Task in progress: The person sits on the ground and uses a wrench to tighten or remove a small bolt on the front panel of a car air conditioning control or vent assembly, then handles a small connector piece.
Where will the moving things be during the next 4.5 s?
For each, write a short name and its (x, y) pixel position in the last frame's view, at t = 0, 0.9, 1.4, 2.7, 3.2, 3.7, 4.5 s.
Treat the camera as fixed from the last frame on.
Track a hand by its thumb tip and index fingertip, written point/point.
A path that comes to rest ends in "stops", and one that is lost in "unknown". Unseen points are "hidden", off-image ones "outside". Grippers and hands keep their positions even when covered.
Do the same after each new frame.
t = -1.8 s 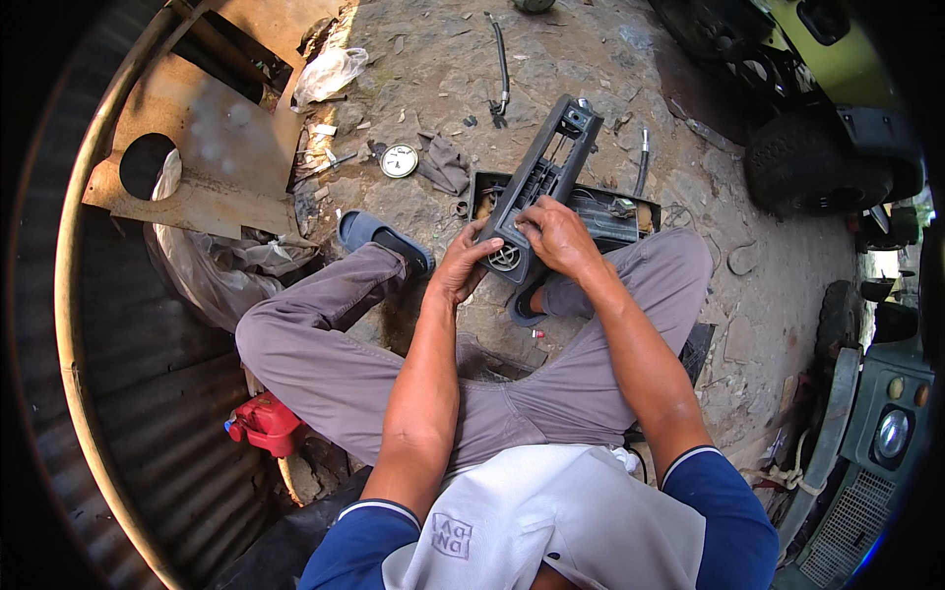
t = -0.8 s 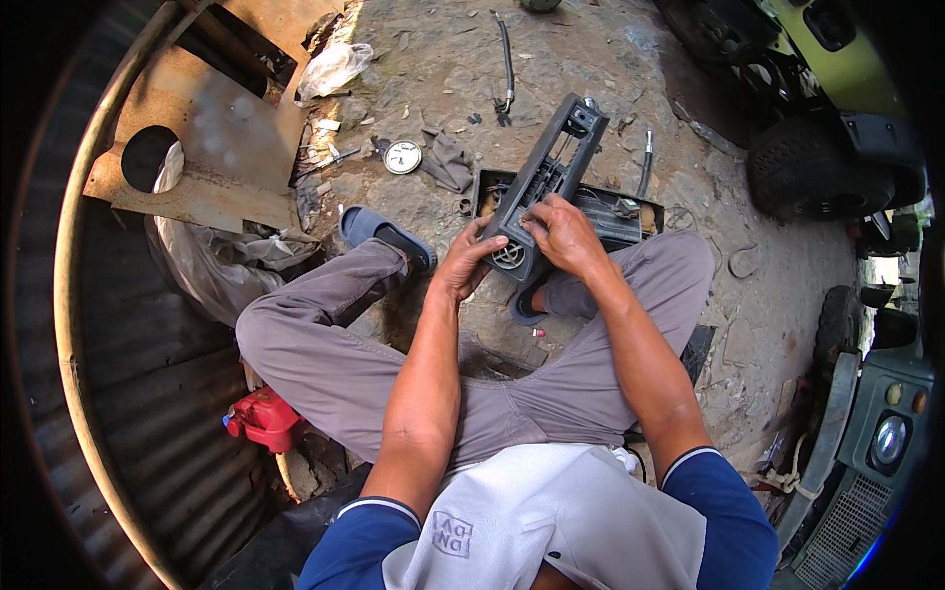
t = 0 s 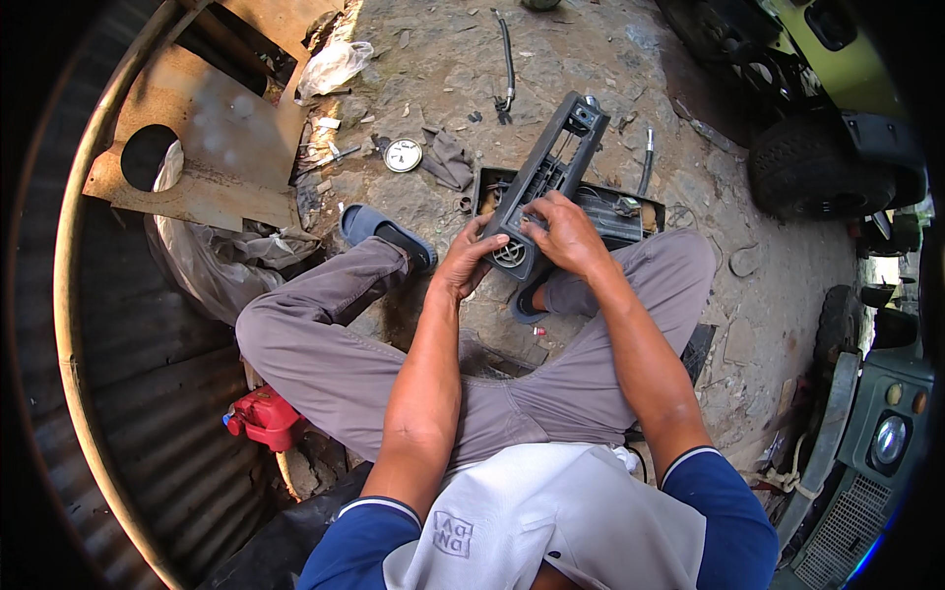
left hand: (505, 238)/(500, 216) (507, 238)/(502, 216) (506, 237)/(500, 215) (505, 239)/(500, 217) (502, 239)/(501, 219) (503, 239)/(502, 218) (482, 211)/(497, 206)
right hand: (529, 224)/(531, 215) (528, 226)/(531, 214) (534, 228)/(536, 217) (525, 227)/(534, 219) (554, 205)/(553, 198) (543, 212)/(539, 207) (569, 195)/(566, 193)

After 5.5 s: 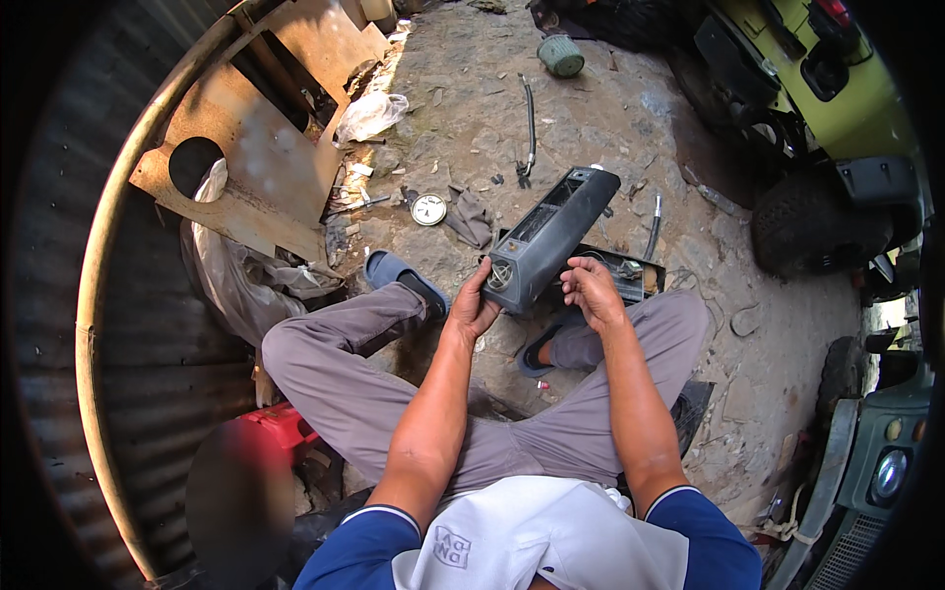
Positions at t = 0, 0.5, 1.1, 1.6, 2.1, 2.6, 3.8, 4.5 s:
dark grey air conditioner vent panel: (551, 235) (549, 235) (547, 232) (548, 234) (545, 234) (535, 222) (545, 230) (554, 240)
left hand: (486, 257)/(508, 255) (480, 257)/(504, 253) (479, 257)/(502, 252) (483, 259)/(504, 254) (479, 261)/(500, 257) (460, 263)/(484, 257) (472, 265)/(494, 259) (489, 271)/(509, 268)
right hand: (571, 272)/(570, 261) (580, 258)/(573, 255) (575, 263)/(569, 260) (585, 259)/(571, 249) (620, 250)/(614, 245) (573, 252)/(570, 250) (559, 261)/(561, 264) (626, 224)/(626, 232)

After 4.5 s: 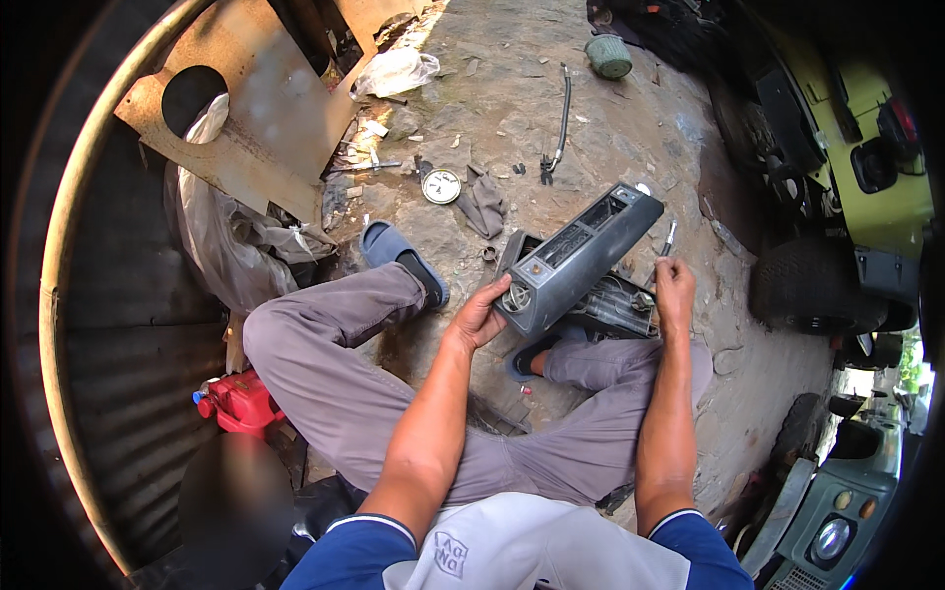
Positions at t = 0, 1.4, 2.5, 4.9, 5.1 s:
left hand: (506, 275)/(526, 274) (547, 318)/(548, 290) (528, 290)/(535, 278) stops
right hand: (654, 257)/(651, 263) (452, 181)/(455, 180) (576, 278)/(575, 271) (567, 293)/(571, 282) (568, 291)/(567, 281)

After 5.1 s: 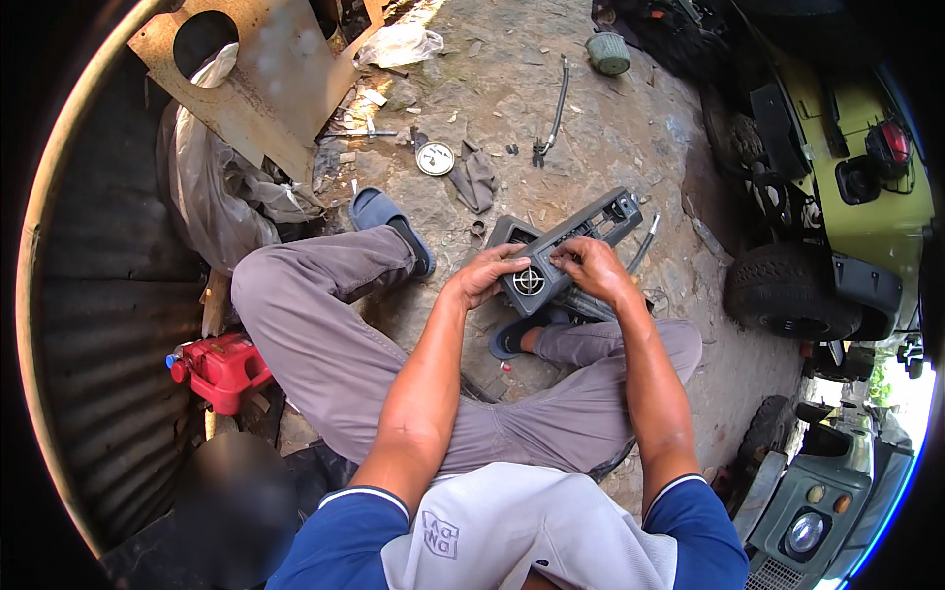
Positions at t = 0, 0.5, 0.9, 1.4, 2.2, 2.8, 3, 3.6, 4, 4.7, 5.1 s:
left hand: (527, 261)/(531, 251) (526, 261)/(531, 251) (527, 261)/(531, 252) (528, 261)/(531, 251) (526, 262)/(531, 252) (523, 263)/(528, 252) (526, 259)/(531, 255) (518, 270)/(524, 270) stops
right hand: (560, 263)/(558, 254) (556, 261)/(561, 257) (550, 258)/(567, 264) (556, 263)/(561, 257) (556, 264)/(559, 257) (552, 266)/(560, 266) (552, 267)/(561, 268) (553, 295)/(551, 274) (544, 288)/(541, 275) (543, 284)/(547, 280) (538, 279)/(549, 276)

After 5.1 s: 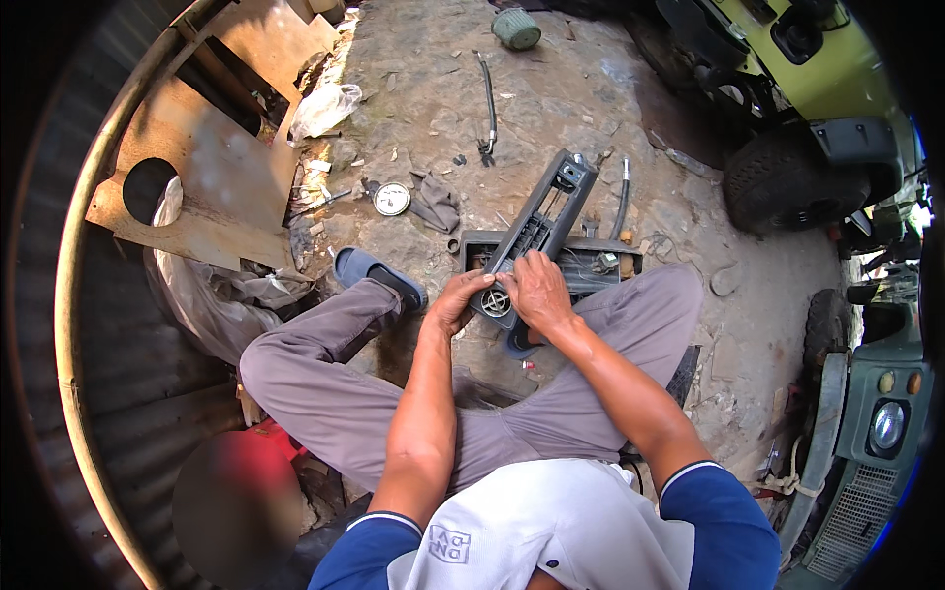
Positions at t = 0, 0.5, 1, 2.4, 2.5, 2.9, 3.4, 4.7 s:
dark grey air conditioner vent panel: (537, 232) (540, 235) (540, 234) (537, 232) (537, 233) (535, 233) (531, 232) (465, 203)
black open evaporator housing: (555, 261) (555, 261) (555, 261) (555, 261) (555, 261) (555, 261) (555, 261) (542, 224)
left hand: (490, 277)/(499, 276) (486, 278)/(496, 275) (485, 276)/(494, 275) (486, 274)/(496, 271) (487, 274)/(497, 272) (486, 274)/(496, 272) (482, 272)/(493, 267) (426, 256)/(439, 252)
right hand: (507, 277)/(517, 271) (508, 280)/(514, 274) (510, 278)/(517, 273) (509, 278)/(512, 272) (508, 278)/(512, 273) (509, 275)/(514, 270) (648, 221)/(648, 218) (602, 203)/(593, 207)

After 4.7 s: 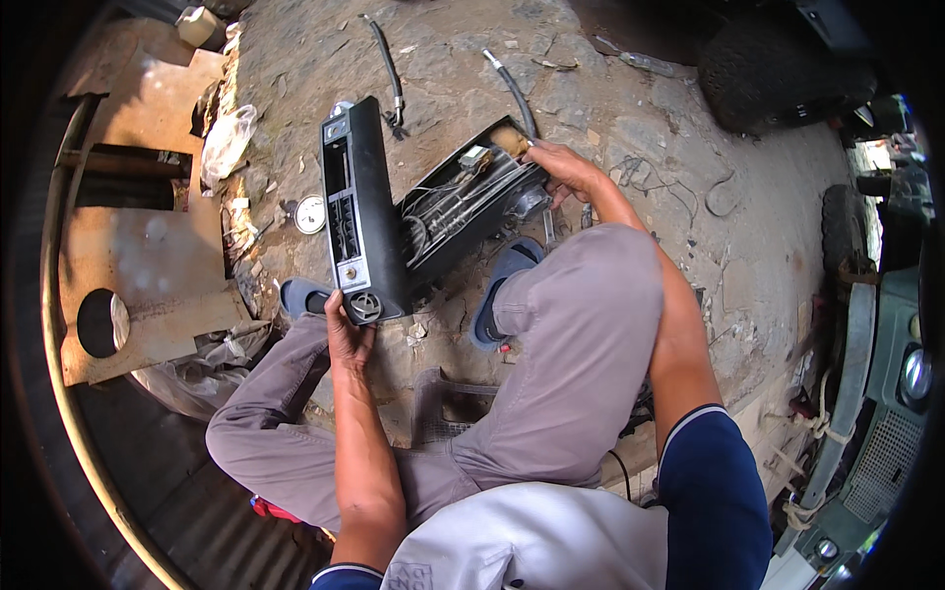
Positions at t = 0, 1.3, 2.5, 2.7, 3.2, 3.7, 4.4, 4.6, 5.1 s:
dark grey air conditioner vent panel: (362, 211) (410, 208) (416, 203) stops
black open evaporator housing: (458, 204) (479, 219) (472, 225) stops
small silver wrench: hidden hidden hidden hidden hidden (441, 262) (441, 294) stops
left hand: (334, 290)/(353, 273) (388, 290)/(401, 259) (391, 296)/(403, 271) (397, 287)/(408, 266) (401, 273)/(415, 255) stops
right hand: (527, 154)/(524, 157) (608, 186)/(597, 196) (572, 276)/(586, 273) (593, 272)/(603, 270) (608, 127)/(601, 112) (449, 262)/(456, 267) (431, 284)/(443, 290) stops

